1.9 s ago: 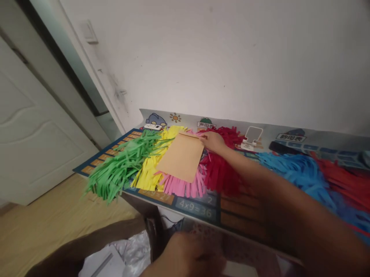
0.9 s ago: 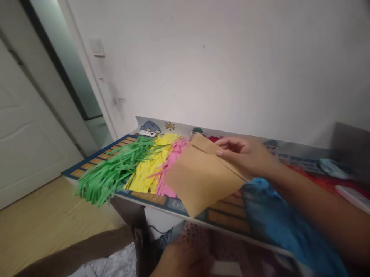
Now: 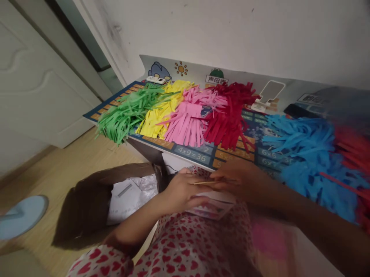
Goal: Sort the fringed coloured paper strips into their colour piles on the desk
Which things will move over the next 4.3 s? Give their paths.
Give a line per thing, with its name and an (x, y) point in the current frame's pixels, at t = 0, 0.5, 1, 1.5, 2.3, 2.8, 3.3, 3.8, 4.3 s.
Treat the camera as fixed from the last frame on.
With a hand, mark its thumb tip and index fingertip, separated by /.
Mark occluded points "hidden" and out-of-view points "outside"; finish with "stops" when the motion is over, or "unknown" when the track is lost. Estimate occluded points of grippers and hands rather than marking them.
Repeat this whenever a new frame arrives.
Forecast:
brown paper envelope: (205, 182) (203, 180) (203, 177) (208, 178) (216, 176) (220, 176) (222, 176) (222, 178) (224, 181)
white packet with colourful pattern: (211, 204) (208, 203) (203, 200) (204, 200) (203, 196) (208, 187) (209, 188) (211, 187) (213, 189)
left hand: (210, 201)/(215, 190) (211, 197)/(211, 189) (207, 192)/(209, 184) (208, 193)/(211, 185) (206, 188)/(212, 182) (209, 192)/(215, 186) (209, 192)/(219, 183) (209, 194)/(220, 190) (212, 197)/(225, 193)
right hand: (213, 183)/(214, 184) (220, 178)/(216, 180) (223, 194)/(220, 196) (217, 197)/(217, 179) (220, 197)/(226, 180) (224, 194)/(223, 197) (220, 187)/(220, 193) (222, 188)/(227, 192) (221, 193)/(228, 199)

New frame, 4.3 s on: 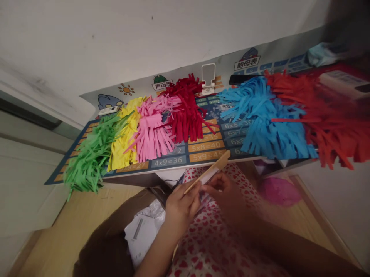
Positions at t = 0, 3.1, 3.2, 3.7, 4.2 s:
brown paper envelope: (209, 170) (119, 110) stops
black smartphone: (243, 79) (233, 82) (233, 81) (230, 45) (187, 104)
left hand: (197, 193)/(204, 184) (112, 110)/(108, 109) (123, 111)/(119, 111) (189, 102)/(184, 95) (179, 99)/(187, 104)
right hand: (203, 185)/(212, 186) (233, 81)/(234, 80) (231, 80)/(233, 78) (217, 58)/(236, 23) (193, 101)/(190, 96)

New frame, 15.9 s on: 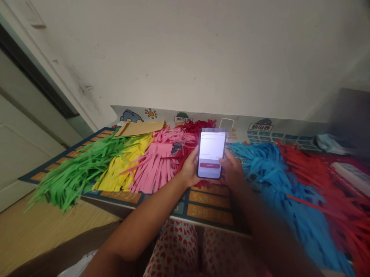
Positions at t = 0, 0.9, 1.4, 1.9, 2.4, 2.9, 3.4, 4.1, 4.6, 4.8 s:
left hand: (199, 146)/(217, 149) (198, 147)/(217, 151) (198, 146)/(217, 151) (198, 147)/(217, 151) (198, 147)/(218, 151) (198, 147)/(217, 151) (198, 147)/(218, 151) (203, 149)/(219, 150) (205, 150)/(221, 152) (203, 149)/(225, 157)
right hand: (218, 158)/(214, 146) (217, 159)/(214, 147) (218, 158)/(214, 147) (218, 158)/(214, 147) (218, 158)/(214, 148) (218, 159)/(214, 147) (219, 158)/(214, 147) (212, 172)/(213, 153) (226, 166)/(234, 148) (233, 155)/(238, 142)

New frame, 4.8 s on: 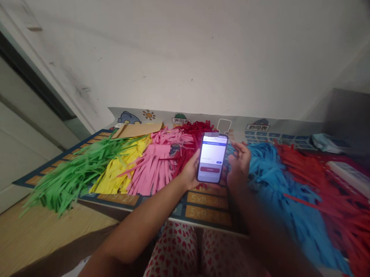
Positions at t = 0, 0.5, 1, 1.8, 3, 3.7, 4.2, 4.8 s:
black smartphone: (212, 158) (212, 158) (211, 158) (210, 158) (210, 158) (209, 156) (202, 153) (204, 153)
left hand: (200, 150)/(222, 158) (199, 150)/(217, 153) (198, 150)/(218, 154) (197, 148)/(217, 152) (197, 149)/(216, 152) (197, 148)/(214, 150) (190, 143)/(212, 148) (191, 143)/(213, 147)
right hand: (230, 156)/(234, 143) (220, 156)/(215, 148) (221, 156)/(215, 148) (216, 162)/(213, 147) (220, 161)/(214, 146) (207, 165)/(200, 145) (212, 189)/(202, 184) (244, 196)/(240, 187)

